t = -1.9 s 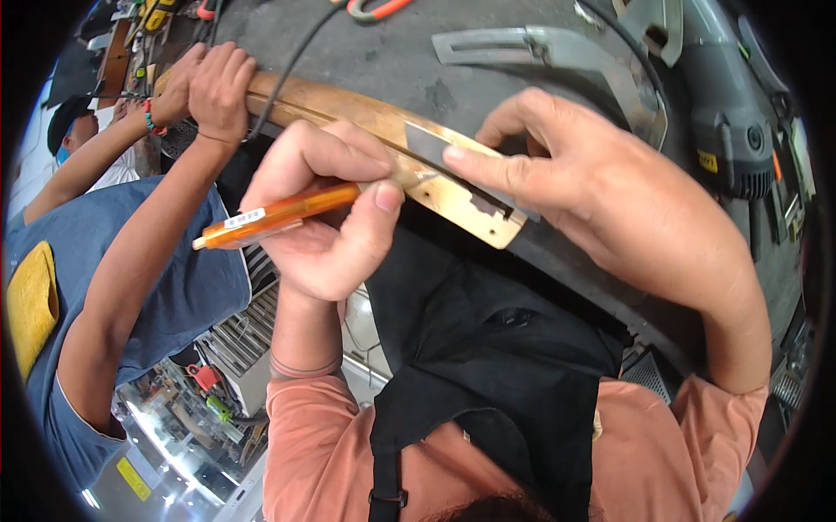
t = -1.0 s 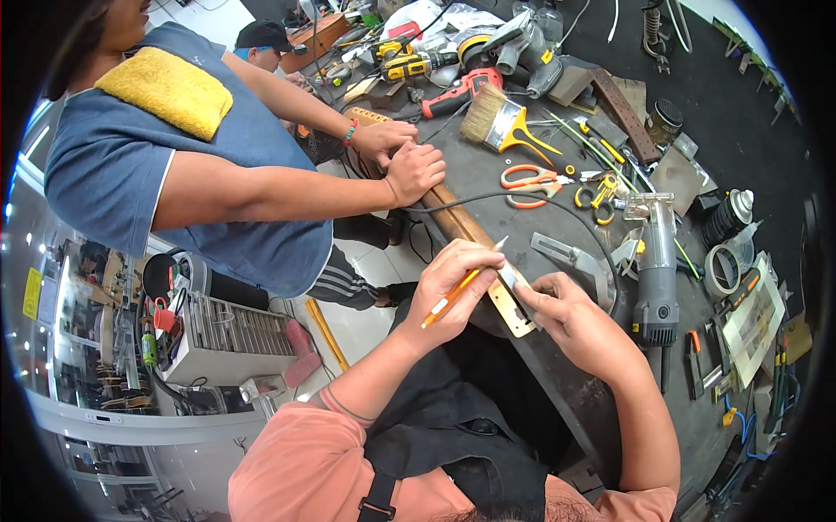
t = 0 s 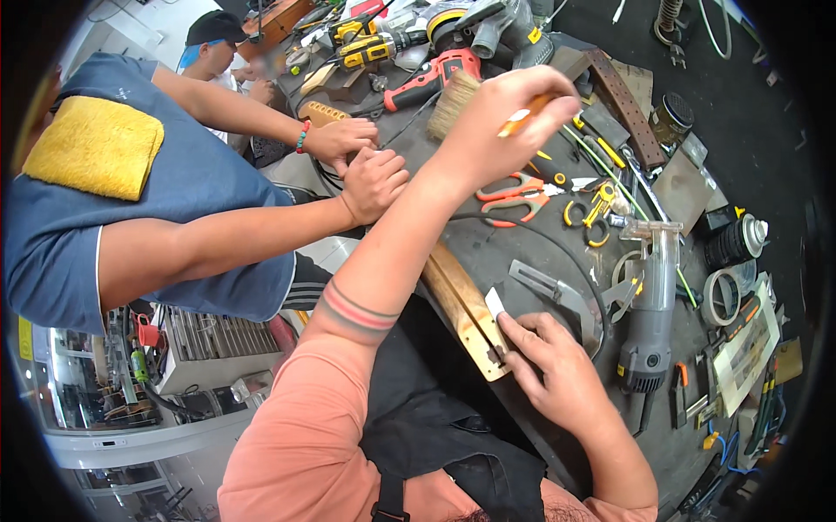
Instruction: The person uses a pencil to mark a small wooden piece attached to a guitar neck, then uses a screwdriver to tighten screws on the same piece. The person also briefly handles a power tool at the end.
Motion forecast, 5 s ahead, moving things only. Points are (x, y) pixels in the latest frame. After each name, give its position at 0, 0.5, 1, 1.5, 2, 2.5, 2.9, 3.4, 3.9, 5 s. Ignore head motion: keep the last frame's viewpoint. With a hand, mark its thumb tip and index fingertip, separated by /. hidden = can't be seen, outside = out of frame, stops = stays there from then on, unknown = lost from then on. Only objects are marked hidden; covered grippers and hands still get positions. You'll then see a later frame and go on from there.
orange mechanical pencil: (534, 110) (601, 157) (608, 173) (608, 171) (610, 171) (609, 175) (610, 170) (607, 174) (606, 156) (460, 235)
snap-off metal cutter blade: (502, 317) (517, 323) (530, 334) (534, 326) (537, 326) (543, 323) (549, 325) (549, 325) (554, 325) (552, 280)
left hand: (574, 106)/(568, 99) (631, 137)/(632, 118) (637, 158)/(639, 128) (628, 152)/(633, 137) (631, 159)/(632, 146) (636, 162)/(632, 147) (640, 176)/(628, 156) (638, 175)/(618, 162) (631, 150)/(629, 131) (511, 247)/(502, 220)
right hand: (513, 361)/(505, 318) (514, 360)/(535, 309) (529, 359)/(542, 326) (532, 349)/(540, 325) (534, 346)/(541, 339) (531, 344)/(542, 343) (530, 345)/(545, 348) (532, 343)/(546, 350) (538, 338)/(547, 346) (552, 300)/(566, 301)

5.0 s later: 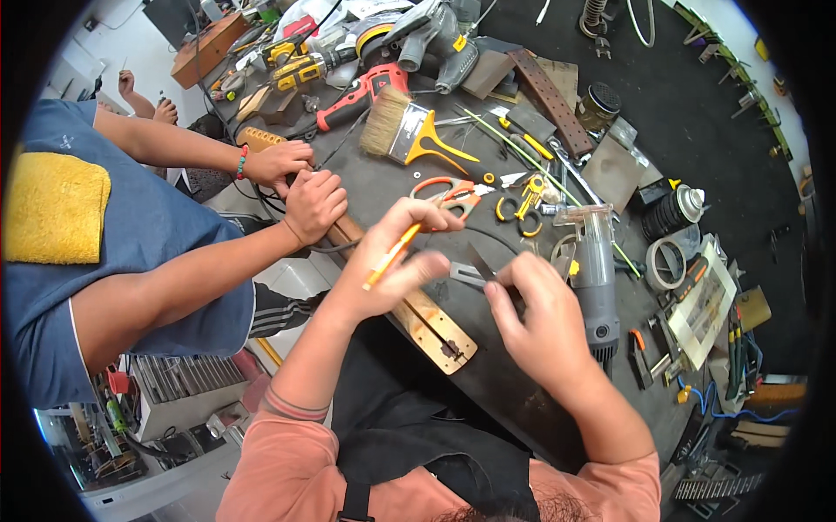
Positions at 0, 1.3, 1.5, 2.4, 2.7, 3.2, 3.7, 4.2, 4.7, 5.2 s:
orange mechanical pencil: (400, 244) (400, 236) (441, 274) (633, 257) (618, 292) (618, 292) (618, 292) (618, 292) (618, 292) hidden
snap-off metal cutter blade: (491, 274) (468, 250) (514, 294) (675, 345) (690, 352) (611, 396) (568, 372) (509, 337) (419, 286) (448, 341)
left hand: (447, 250)/(437, 226) (456, 233)/(422, 204) (503, 288)/(469, 250) (608, 275)/(606, 259) (643, 271)/(656, 264) (583, 419)/(597, 422) (576, 433)/(581, 433) (493, 343)/(508, 343) (416, 295)/(426, 270) (434, 331)/(446, 327)
right hand: (494, 292)/(507, 291) (523, 263)/(533, 239) (511, 327)/(527, 309) (671, 358)/(665, 357) (686, 366)/(677, 370) (615, 394)/(610, 398) (592, 389)/(575, 365) (528, 403)/(537, 407) (542, 390)/(546, 394) (480, 369)/(491, 362)

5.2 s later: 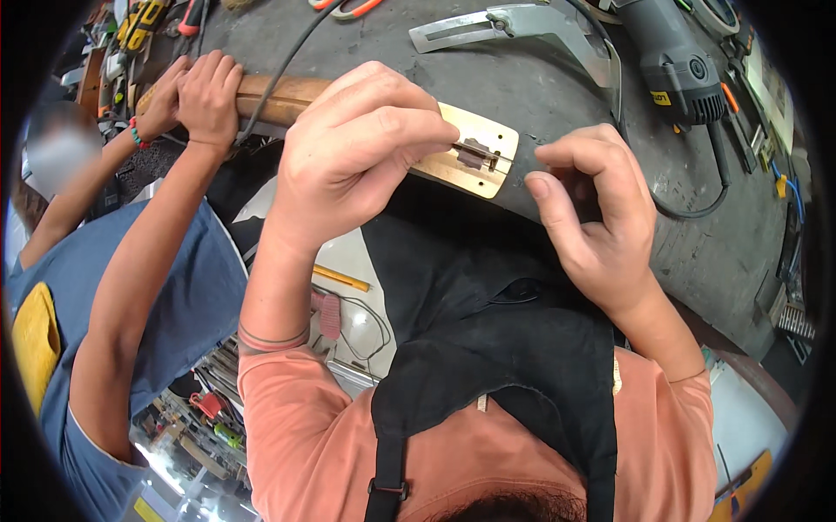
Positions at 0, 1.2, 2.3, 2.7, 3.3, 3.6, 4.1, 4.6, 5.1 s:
snap-off metal cutter blade: (464, 147) (482, 151) stops
left hand: (433, 141)/(446, 123) (448, 155)/(476, 130) (446, 162)/(479, 134) (446, 166)/(483, 135) (445, 157)/(473, 129) (448, 155)/(473, 127) (452, 153)/(472, 127) (449, 150)/(470, 126) (439, 156)/(469, 129)
right hand: (538, 175)/(552, 155) (527, 167)/(529, 158) (528, 169)/(526, 164) (528, 171)/(524, 168) stops

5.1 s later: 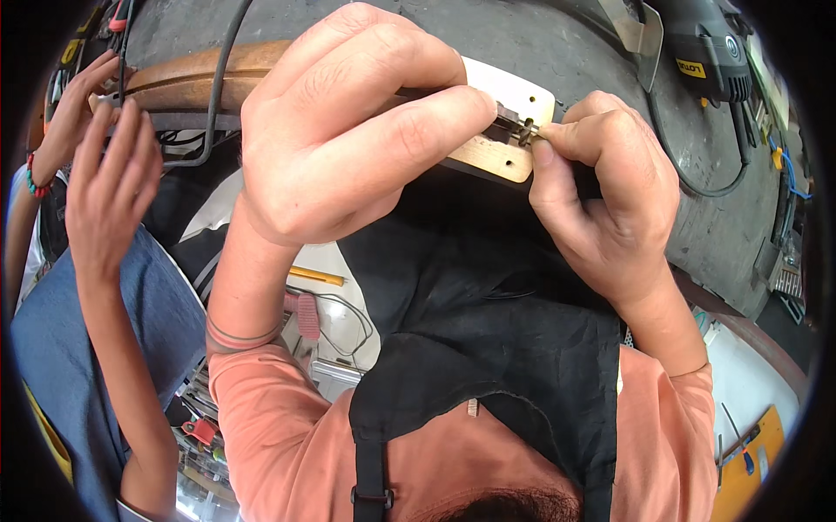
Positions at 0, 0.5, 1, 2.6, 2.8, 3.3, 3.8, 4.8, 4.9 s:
snap-off metal cutter blade: (503, 116) (502, 114) (503, 114) (511, 113) (510, 113) (507, 111) (507, 110) (457, 282) (455, 284)
left hand: (441, 129)/(490, 88) (433, 144)/(489, 88) (448, 125)/(487, 85) (473, 113)/(489, 107) (486, 118)/(507, 116) (493, 123)/(516, 122) (483, 123)/(506, 122) (417, 265)/(423, 260) (418, 276)/(428, 270)
right hand: (549, 141)/(559, 144) (548, 140)/(557, 147) (548, 140)/(554, 143) (545, 132)/(556, 137) (548, 130)/(557, 136) (546, 130)/(566, 142) (548, 132)/(558, 131) (492, 308)/(525, 264) (486, 297)/(516, 275)

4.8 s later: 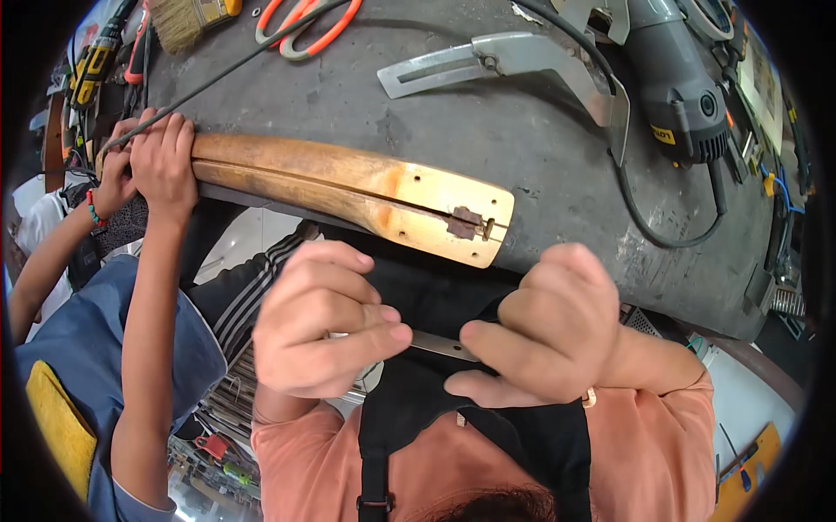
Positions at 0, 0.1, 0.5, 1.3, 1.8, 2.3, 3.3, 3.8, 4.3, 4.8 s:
snap-off metal cutter blade: (434, 343) (433, 343) (370, 372) (454, 233) (457, 221) (455, 220) (451, 223) (462, 223) stops
left hand: (404, 330)/(406, 330) (407, 336)/(412, 336) (331, 358)/(349, 305) (410, 238)/(417, 210) (423, 232)/(432, 199) (428, 232)/(440, 198) (471, 236)/(472, 215) (443, 251)/(449, 212) (457, 275)/(469, 225) (450, 251)/(460, 218)
right hand: (464, 360)/(486, 331) (460, 351)/(480, 338) (431, 360)/(437, 368) (524, 231)/(531, 205) (513, 229)/(507, 220) (509, 225)/(499, 218) (499, 217)/(489, 209) (496, 220)/(493, 210) (494, 223)/(492, 214) (492, 222)/(486, 214)

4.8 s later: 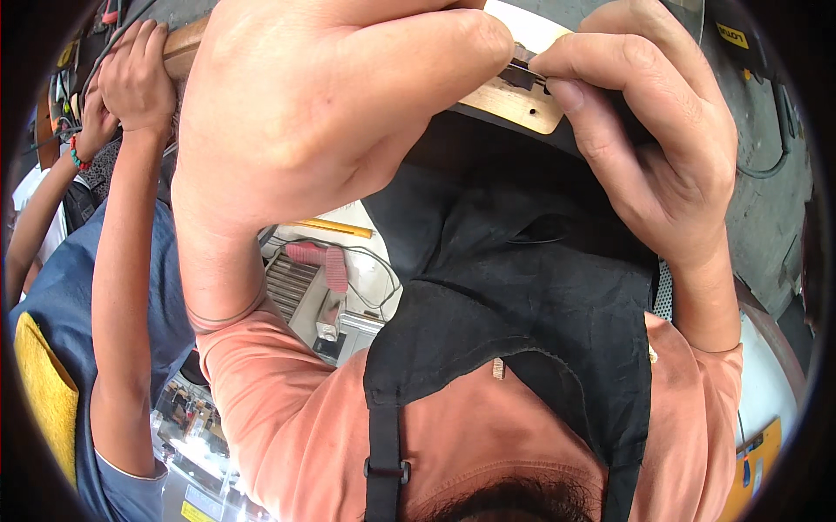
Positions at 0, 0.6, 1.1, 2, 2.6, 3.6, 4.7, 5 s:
snap-off metal cutter blade: (519, 67) (505, 64) (518, 69) (509, 66) (516, 63) (484, 74) (476, 74) (496, 77)
left hand: (503, 97)/(519, 42) (501, 96)/(501, 51) (514, 99)/(522, 50) (470, 83)/(479, 37) (499, 88)/(499, 43) (426, 103)/(436, 42) (411, 102)/(430, 46) (435, 87)/(450, 38)
right hand: (551, 84)/(549, 58) (549, 83)/(545, 58) (553, 85)/(549, 62) (547, 82)/(549, 64) (543, 75)/(550, 64) (565, 110)/(556, 79) (627, 57)/(623, 33) (573, 110)/(578, 73)

